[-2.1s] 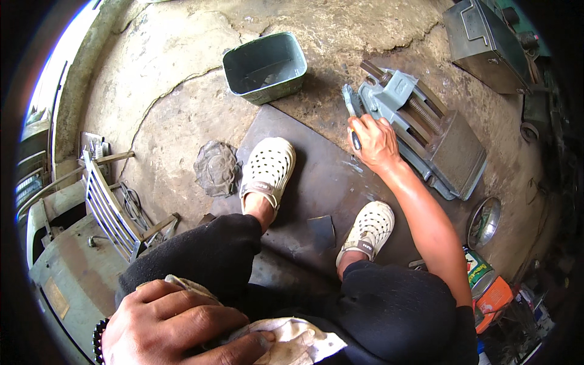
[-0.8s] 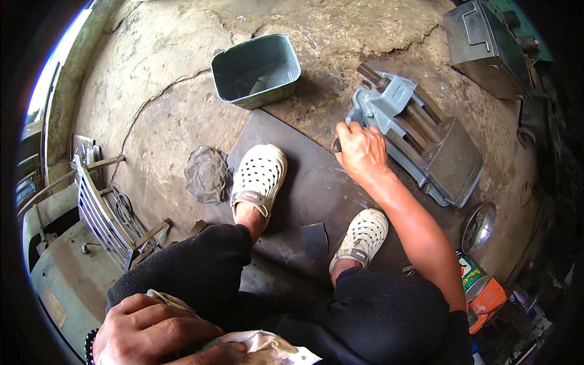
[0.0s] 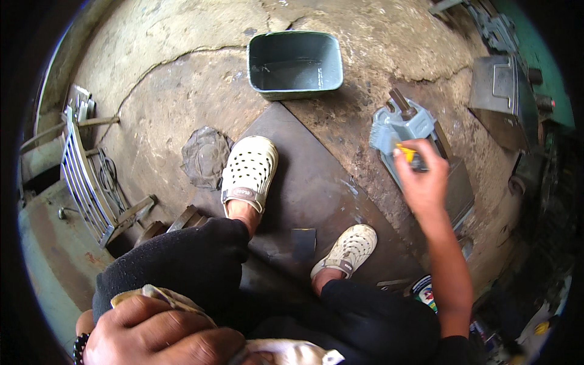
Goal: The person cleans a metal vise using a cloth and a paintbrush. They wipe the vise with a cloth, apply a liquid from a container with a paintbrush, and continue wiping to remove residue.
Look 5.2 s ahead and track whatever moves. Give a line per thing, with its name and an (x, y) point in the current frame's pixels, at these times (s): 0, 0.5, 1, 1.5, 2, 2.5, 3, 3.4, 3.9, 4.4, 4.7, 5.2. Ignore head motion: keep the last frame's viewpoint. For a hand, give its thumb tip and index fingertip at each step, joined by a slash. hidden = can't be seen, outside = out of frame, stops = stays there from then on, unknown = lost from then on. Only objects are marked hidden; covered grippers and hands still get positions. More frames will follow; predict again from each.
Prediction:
paintbrush with yellow and black handle: (398, 147) (380, 100) (377, 95) (367, 91) (368, 92) (368, 91) (372, 89) (362, 113) (358, 149) (373, 96) (356, 148) (373, 84)
stained off-white cloth: (260, 349) (128, 269) (122, 253) (116, 248) (118, 246) (119, 245) (118, 244) (118, 247) (122, 246) (122, 246) (120, 241) hidden
left hand: outside/(257, 357) (170, 364)/(196, 330) (158, 342)/(182, 309) (147, 332)/(170, 306) (157, 334)/(180, 308) (158, 337)/(183, 306) (162, 339)/(183, 308) (164, 341)/(181, 308) (168, 344)/(187, 309) (169, 339)/(183, 308) (159, 337)/(177, 302) (156, 333)/(172, 304)
right hand: (397, 150)/(404, 146) (378, 104)/(386, 98) (378, 89)/(387, 86) (365, 84)/(375, 76) (367, 83)/(373, 77) (367, 81)/(376, 77) (366, 84)/(374, 77) (363, 117)/(363, 105) (363, 169)/(357, 156) (370, 95)/(374, 87) (358, 154)/(361, 138) (368, 89)/(372, 75)

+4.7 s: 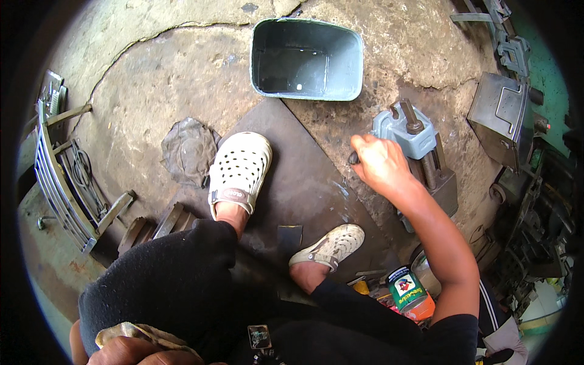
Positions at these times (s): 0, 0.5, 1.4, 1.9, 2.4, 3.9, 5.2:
paintbrush with yellow and black handle: (357, 155) (385, 90) (357, 157) (360, 165) (365, 189) (383, 214) (388, 229)
stained off-white cloth: (146, 336) hidden hidden (170, 359) hidden outside hidden
right hand: (358, 162)/(363, 146) (379, 94)/(386, 79) (350, 178)/(353, 163) (350, 187)/(356, 174) (355, 207)/(359, 193) (372, 228)/(379, 218) (382, 237)/(388, 230)

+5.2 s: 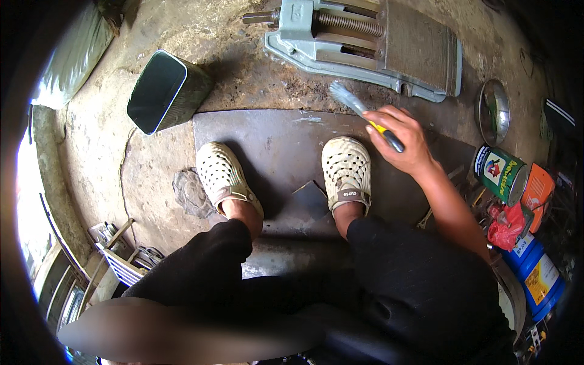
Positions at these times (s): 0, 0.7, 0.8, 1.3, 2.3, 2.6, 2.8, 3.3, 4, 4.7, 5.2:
paintbrush with yellow and black handle: (367, 115) (421, 140) (426, 146) (447, 151) (458, 147) (459, 150) (458, 151) (464, 161) (364, 126) (323, 100) (364, 113)
stained off-white cloth: hidden (222, 352) (226, 353) (238, 350) (233, 352) (239, 351) (241, 351) (247, 354) (242, 345) (222, 336) (219, 340)
left hand: outside/(179, 343) outside/(191, 350) outside/(195, 350) outside/(214, 350) outside/(212, 352) outside/(215, 352) outside/(216, 351) outside/(214, 346) outside/(214, 342) outside/(192, 326) outside/(187, 328)
right hand: (371, 129)/(367, 115) (424, 152)/(427, 138) (429, 159)/(433, 145) (451, 170)/(455, 157) (465, 165)/(466, 149) (466, 164)/(467, 149) (466, 165)/(467, 150) (475, 171)/(472, 159) (376, 131)/(370, 122) (335, 106)/(330, 97) (373, 117)/(369, 108)

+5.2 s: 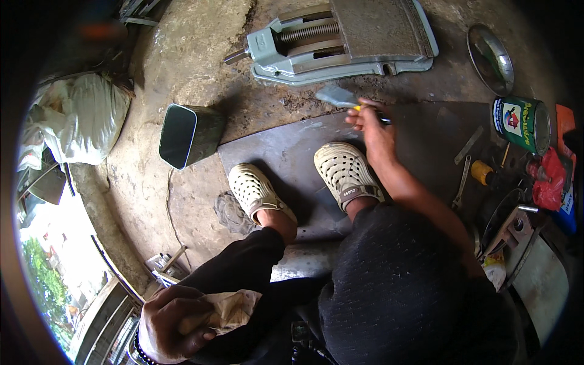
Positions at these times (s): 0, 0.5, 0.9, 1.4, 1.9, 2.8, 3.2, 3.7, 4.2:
paintbrush with yellow and black handle: (353, 105) (340, 96) (398, 102) (379, 94) (391, 102) (380, 99) (375, 99) (375, 102) (354, 101)
stained off-white cloth: (226, 311) (222, 314) (219, 312) (218, 310) (218, 309) (214, 312) (215, 313) stops
left hand: (220, 336)/(204, 302) (218, 339)/(202, 303) (215, 337)/(200, 303) (214, 336)/(196, 303) (211, 334)/(195, 302) (211, 336)/(194, 305) stops
right hand: (362, 106)/(357, 99) (349, 97)/(345, 93) (402, 106)/(402, 100) (388, 95)/(385, 91) (397, 104)/(398, 100) (391, 105)/(389, 98) (386, 107)/(383, 98) (385, 109)/(383, 100) (366, 104)/(363, 97)

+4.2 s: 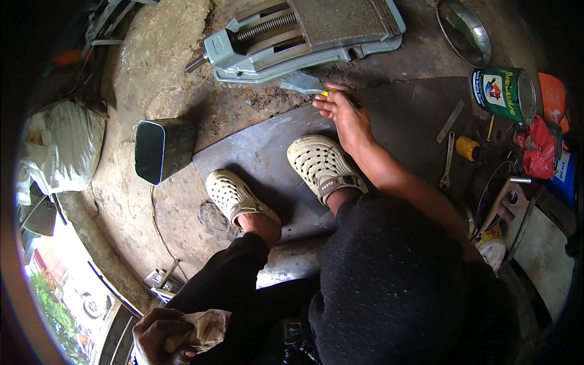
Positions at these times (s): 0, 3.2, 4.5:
paintbrush with yellow and black handle: (320, 90) (391, 74) (404, 72)
stained off-white cloth: (203, 329) hidden (180, 304)
right hand: (333, 92)/(330, 85) (391, 80)/(395, 73) (410, 77)/(410, 72)

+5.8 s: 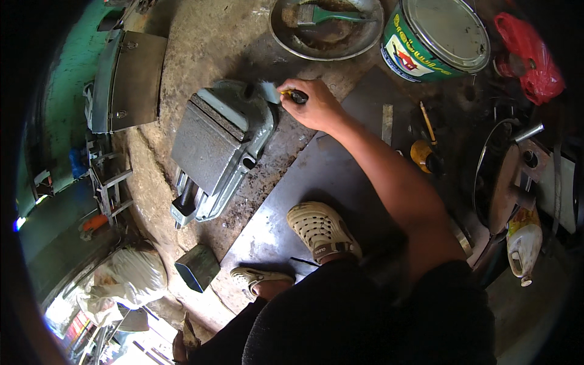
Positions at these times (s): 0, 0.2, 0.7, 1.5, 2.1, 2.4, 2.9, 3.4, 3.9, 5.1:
paintbrush with yellow and black handle: (283, 93) (304, 120) (272, 74) (279, 90) (290, 92) (293, 143) (300, 110) (290, 165) (307, 183) (91, 316)
stained off-white cloth: (189, 334) (186, 330) (188, 329) (188, 328) (187, 328) (187, 328) (190, 330) (191, 328) (198, 330) (228, 360)
left hand: (189, 331)/(189, 335) (187, 328)/(188, 332) (183, 324)/(184, 327) (180, 323)/(180, 324) (186, 328)/(187, 329) (186, 328)/(187, 329) (187, 330)/(188, 330) (187, 330)/(189, 330) (189, 333)/(189, 327) outside
right hand: (284, 99)/(282, 93) (301, 118)/(299, 115) (272, 79)/(271, 74) (273, 90)/(273, 84) (287, 93)/(287, 89) (294, 144)/(293, 139) (303, 115)/(300, 112) (294, 165)/(293, 162) (314, 174)/(311, 177) unknown

